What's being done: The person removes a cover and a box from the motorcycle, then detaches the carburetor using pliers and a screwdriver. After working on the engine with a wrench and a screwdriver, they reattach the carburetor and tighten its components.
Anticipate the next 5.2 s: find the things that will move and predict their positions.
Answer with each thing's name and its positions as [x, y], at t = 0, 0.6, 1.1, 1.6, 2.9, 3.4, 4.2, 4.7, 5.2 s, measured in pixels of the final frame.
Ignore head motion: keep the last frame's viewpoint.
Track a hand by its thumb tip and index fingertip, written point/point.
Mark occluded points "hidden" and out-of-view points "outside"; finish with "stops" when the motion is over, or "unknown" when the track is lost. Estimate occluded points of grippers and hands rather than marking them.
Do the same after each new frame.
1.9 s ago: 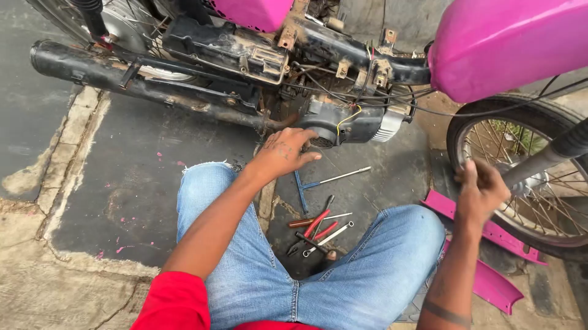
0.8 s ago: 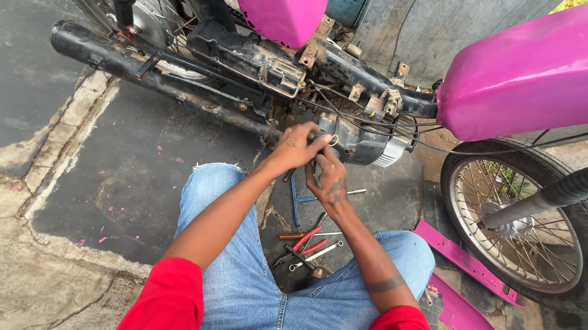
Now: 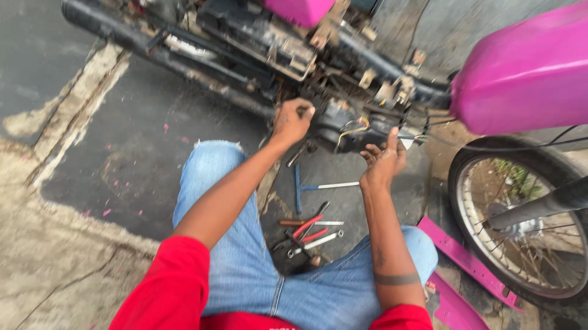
blue T-handle socket wrench: [320, 187] [326, 179] [303, 176] [279, 169] [295, 150] [295, 141] [283, 137] [291, 141] [288, 173]
left hand: [313, 111]/[311, 107] [331, 134]/[325, 121] [301, 116]/[294, 103] [279, 91]/[265, 79] [312, 123]/[316, 112] [301, 137]/[300, 134] [274, 188]/[261, 165] [254, 162]/[255, 177] [296, 97]/[293, 96]
right hand: [396, 131]/[392, 138] [298, 186]/[308, 176] [301, 188]/[313, 179] [283, 184]/[287, 176] [280, 164]/[298, 152] [275, 175]/[305, 150] [283, 154]/[279, 145] [287, 146]/[276, 131] [278, 186]/[279, 184]

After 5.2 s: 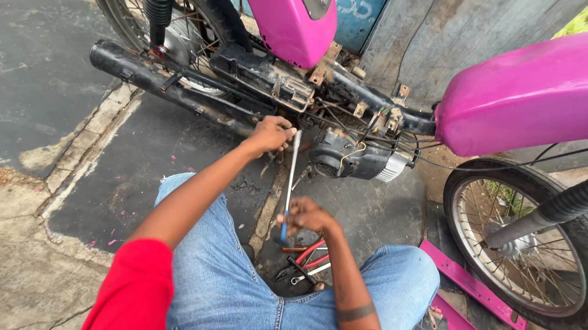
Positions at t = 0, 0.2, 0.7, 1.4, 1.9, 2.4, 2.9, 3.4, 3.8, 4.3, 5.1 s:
blue T-handle socket wrench: [288, 200] [291, 205] [291, 212] stops
black plastic air filter box: [264, 78] [264, 78] [257, 84] [259, 87] [261, 85] [260, 82] [263, 84] [255, 92] [253, 98] [263, 93] [263, 93]
black rubber intake hose: hidden hidden [284, 129] [293, 130] [297, 130] [290, 129] [308, 173] [429, 313] [417, 325] hidden hidden
left hand: [294, 130]/[292, 130] [293, 122]/[289, 117] [235, 67]/[241, 78] [237, 65]/[228, 88] [235, 66]/[250, 72] [234, 65]/[249, 72] [231, 66]/[241, 74] [212, 79]/[223, 82] [215, 93]/[225, 91] [275, 122]/[282, 123] [297, 134]/[294, 130]
right hand: [280, 212]/[280, 210] [294, 226]/[297, 224] [263, 136]/[284, 124] [283, 123]/[290, 125] [291, 120]/[298, 123] [285, 139]/[287, 127] [308, 183]/[312, 170] [426, 313]/[427, 304] [417, 325]/[416, 320] [441, 272]/[446, 272] [292, 218]/[298, 215]

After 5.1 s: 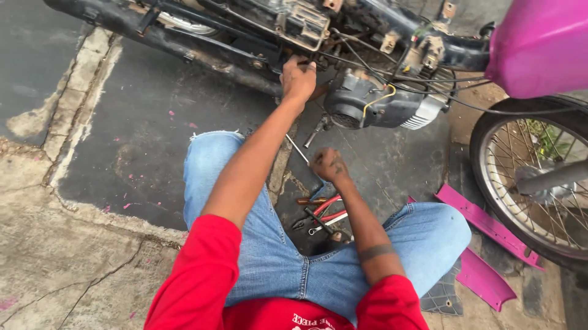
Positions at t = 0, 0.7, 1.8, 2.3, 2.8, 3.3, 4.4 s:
left hand: [315, 66]/[311, 62] [317, 56]/[325, 66] [319, 49]/[326, 65] [327, 41]/[337, 45] [321, 37]/[337, 36] [308, 57]/[330, 57] [298, 83]/[306, 98]
right hand: [310, 166]/[315, 162] [354, 44]/[351, 25] [340, 42]/[351, 43] [339, 41]/[350, 32] [340, 39]/[349, 31] [340, 56]/[347, 50] [373, 122]/[376, 118]

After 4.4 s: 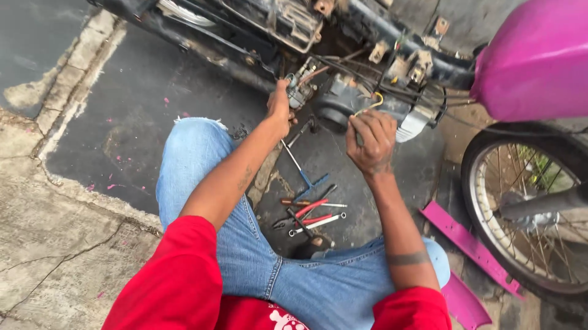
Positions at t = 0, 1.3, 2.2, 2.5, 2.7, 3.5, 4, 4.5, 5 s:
silver metal carburetor: [298, 90] [314, 74] [303, 101] [302, 104] [304, 103] [307, 89] [307, 82] stops
left hand: [287, 81]/[294, 97] [317, 82]/[313, 51] [320, 87]/[308, 62] [318, 91]/[308, 63] [321, 92]/[313, 58] [312, 117]/[312, 60] [301, 99]/[314, 56] [301, 96]/[318, 58] [301, 89]/[317, 63]
right hand: [350, 123]/[352, 119] [332, 121]/[332, 114] [328, 124]/[329, 116] [310, 129]/[314, 123] [307, 128]/[309, 120] [314, 103]/[311, 82] [307, 89]/[311, 81] [301, 85]/[311, 80] [303, 77]/[314, 78]

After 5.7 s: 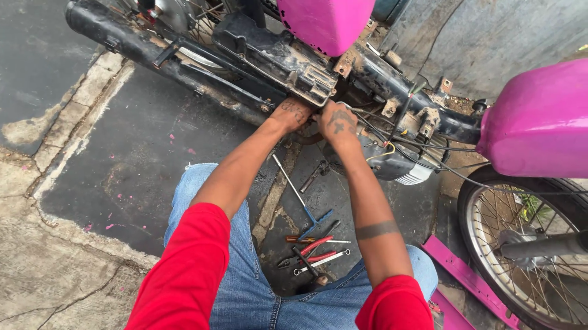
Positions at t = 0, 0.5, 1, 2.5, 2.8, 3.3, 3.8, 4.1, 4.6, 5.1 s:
silver metal carburetor: [311, 118] [312, 121] [310, 147] [312, 151] stops
left hand: [305, 114]/[308, 110] [304, 116]/[316, 104] [302, 174]/[307, 132] [312, 127]/[314, 133] [313, 132]/[314, 136] [317, 132]/[315, 134] [322, 136]/[326, 130] [321, 135]/[324, 129] [324, 135]/[324, 132] [324, 135]/[321, 129]
right hand: [315, 115]/[326, 109] [304, 137]/[317, 137] [317, 166]/[326, 165] [297, 162]/[310, 151] [297, 162]/[311, 152] [299, 163]/[314, 150] stops

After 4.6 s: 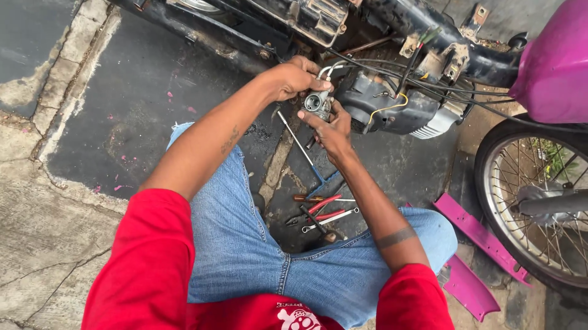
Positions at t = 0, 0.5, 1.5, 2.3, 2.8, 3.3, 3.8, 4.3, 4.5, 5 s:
red-handled pliers: [314, 212] [314, 212] [314, 212] [294, 175] [301, 150] [320, 135] [315, 124] stops
black T-handle wrench: [321, 210] [321, 210] [321, 210] [274, 194] [245, 186] stops
silver metal carburetor: [318, 104] [316, 103] [306, 90] [298, 75] [297, 77] [301, 66] [305, 69] [302, 65] [301, 65] [298, 70]
left hand: [328, 84]/[328, 82] [328, 84]/[324, 78] [312, 106]/[300, 71] [303, 97]/[297, 58] [303, 98]/[298, 61] [299, 92]/[298, 50] [296, 93]/[302, 56] [294, 91]/[302, 48] [291, 93]/[302, 55] [290, 98]/[299, 65]
right hand: [300, 114]/[313, 103] [297, 112]/[314, 98] [323, 204]/[319, 197] [288, 188]/[292, 187] [302, 177]/[298, 160] [325, 149]/[314, 146] [319, 139]/[313, 139] [325, 134]/[317, 131] [322, 132]/[313, 130] [318, 134]/[311, 131]

